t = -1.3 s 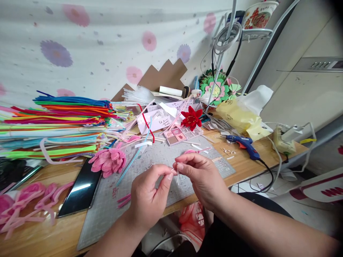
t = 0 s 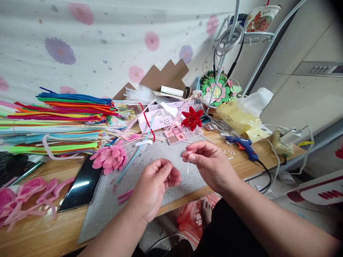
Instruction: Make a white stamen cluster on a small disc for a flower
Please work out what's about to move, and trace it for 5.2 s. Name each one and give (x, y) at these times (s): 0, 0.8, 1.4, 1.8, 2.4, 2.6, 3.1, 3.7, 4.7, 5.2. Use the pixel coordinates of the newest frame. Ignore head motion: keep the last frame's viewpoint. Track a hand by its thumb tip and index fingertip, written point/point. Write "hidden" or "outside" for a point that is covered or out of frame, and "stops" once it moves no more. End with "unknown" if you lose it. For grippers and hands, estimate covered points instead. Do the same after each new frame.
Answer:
small sprig of white stamens: (188, 163) (175, 167) (170, 163) (160, 154) (153, 165) (153, 165) hidden hidden hidden hidden
left hand: (176, 164)/(174, 169) (177, 163)/(175, 163) (171, 165)/(172, 167) (165, 157)/(159, 162) (145, 160)/(150, 161) (143, 159)/(149, 161) (148, 181)/(154, 168) (149, 187)/(156, 171) (143, 159)/(143, 168) (148, 164)/(147, 169)
right hand: (187, 157)/(189, 150) (173, 162)/(174, 153) (168, 169)/(162, 163) (159, 158)/(162, 157) (157, 163)/(159, 163) (157, 166)/(156, 167) (158, 169)/(155, 170) (164, 168)/(160, 167) (155, 169)/(153, 170) (155, 167)/(148, 164)

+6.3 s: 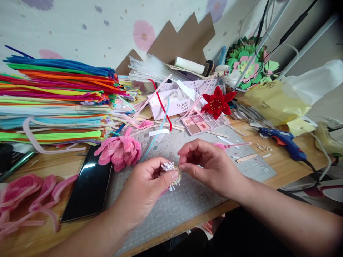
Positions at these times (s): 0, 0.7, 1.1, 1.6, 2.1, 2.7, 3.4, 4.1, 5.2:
white stamen cluster on small disc: (172, 175) (172, 177) (173, 178) (175, 177) (176, 178) (173, 170) (169, 164) (168, 161) (223, 179)
left hand: (179, 171)/(175, 178) (181, 176)/(177, 177) (182, 177)/(178, 179) (176, 170)/(179, 173) (179, 172)/(176, 173) (175, 167)/(173, 164) (171, 164)/(164, 153) (168, 160)/(162, 148) (231, 180)/(209, 166)
right hand: (180, 168)/(181, 158) (180, 172)/(174, 159) (177, 174)/(172, 161) (176, 171)/(173, 158) (176, 170)/(175, 156) (178, 167)/(176, 151) (189, 153)/(186, 138) (259, 123)/(261, 125) (235, 185)/(227, 151)

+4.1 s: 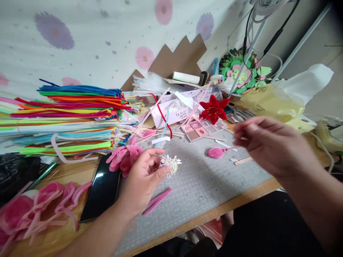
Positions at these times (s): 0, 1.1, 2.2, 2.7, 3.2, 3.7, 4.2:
white stamen cluster on small disc: (170, 165) (213, 177) (201, 168) (205, 166) (209, 171) (192, 171) (184, 174)
left hand: (170, 164)/(164, 154) (216, 176)/(200, 166) (180, 161)/(189, 154) (162, 162)/(183, 145) (132, 183)/(191, 151) (140, 169)/(179, 152) (147, 164)/(177, 154)
right hand: (245, 128)/(246, 129) (221, 181)/(218, 154) (248, 168)/(230, 141) (221, 175)/(217, 174) (220, 172)/(219, 172) (206, 170)/(207, 164) (193, 169)/(196, 156)

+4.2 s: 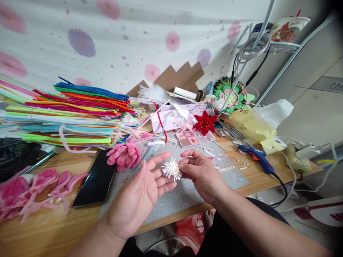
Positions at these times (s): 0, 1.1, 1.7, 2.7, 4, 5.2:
white stamen cluster on small disc: (171, 169) (166, 176) (165, 175) (170, 162) stops
left hand: (144, 155)/(168, 153) (132, 164)/(154, 157) (146, 158)/(157, 155) (168, 152)/(166, 150) (186, 224)/(186, 228) (172, 159)/(169, 158)
right hand: (178, 164)/(183, 157) (179, 171)/(176, 163) (189, 158)/(191, 152) (212, 154)/(210, 159) (187, 222)/(176, 226) (192, 165)/(188, 169)

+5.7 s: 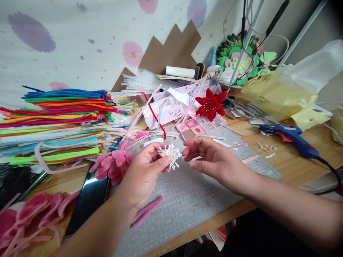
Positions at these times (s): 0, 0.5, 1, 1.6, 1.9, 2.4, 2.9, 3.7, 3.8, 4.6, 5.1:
white stamen cluster on small disc: (170, 156) (176, 167) (175, 166) (175, 166) (175, 167) (176, 169) (176, 171) (182, 179) (182, 183) (184, 183) (184, 177)
left hand: (174, 156)/(170, 149) (182, 167)/(179, 163) (179, 163)/(176, 163) (177, 162)/(175, 162) (178, 164)/(175, 163) (179, 166)/(177, 166) (180, 168)/(177, 169) (187, 178)/(185, 175) (189, 180)/(186, 181) (190, 178)/(184, 185) (185, 173)/(185, 179)
right hand: (190, 165)/(185, 148) (178, 169)/(183, 149) (180, 173)/(184, 153) (178, 176)/(183, 155) (180, 176)/(183, 156) (178, 173)/(183, 153) (177, 173)/(181, 155) (183, 172)/(181, 156) (182, 176)/(180, 161) (183, 174)/(177, 158) (184, 163)/(180, 153)

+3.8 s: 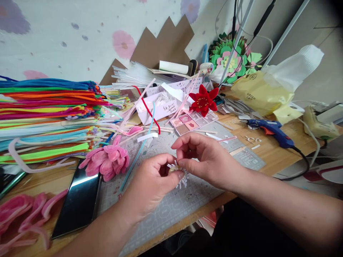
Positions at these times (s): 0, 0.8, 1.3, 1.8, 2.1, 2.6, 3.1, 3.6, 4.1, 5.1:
white stamen cluster on small disc: (177, 173) (179, 173) (179, 168) (176, 170) (176, 172) (178, 174) (178, 176) (178, 175) (178, 166) (158, 141)
left hand: (184, 170)/(182, 171) (186, 169)/(180, 176) (180, 164)/(180, 170) (180, 167)/(174, 175) (180, 168)/(176, 176) (184, 171)/(180, 175) (184, 174)/(183, 177) (182, 171)/(181, 175) (181, 167)/(177, 166) (164, 148)/(158, 147)
right hand: (178, 166)/(176, 151) (179, 164)/(172, 150) (180, 153)/(175, 144) (181, 167)/(169, 154) (184, 170)/(172, 157) (190, 145)/(189, 133) (181, 169)/(177, 174) (205, 129)/(207, 134) (304, 86)/(318, 92) (198, 186)/(195, 191)

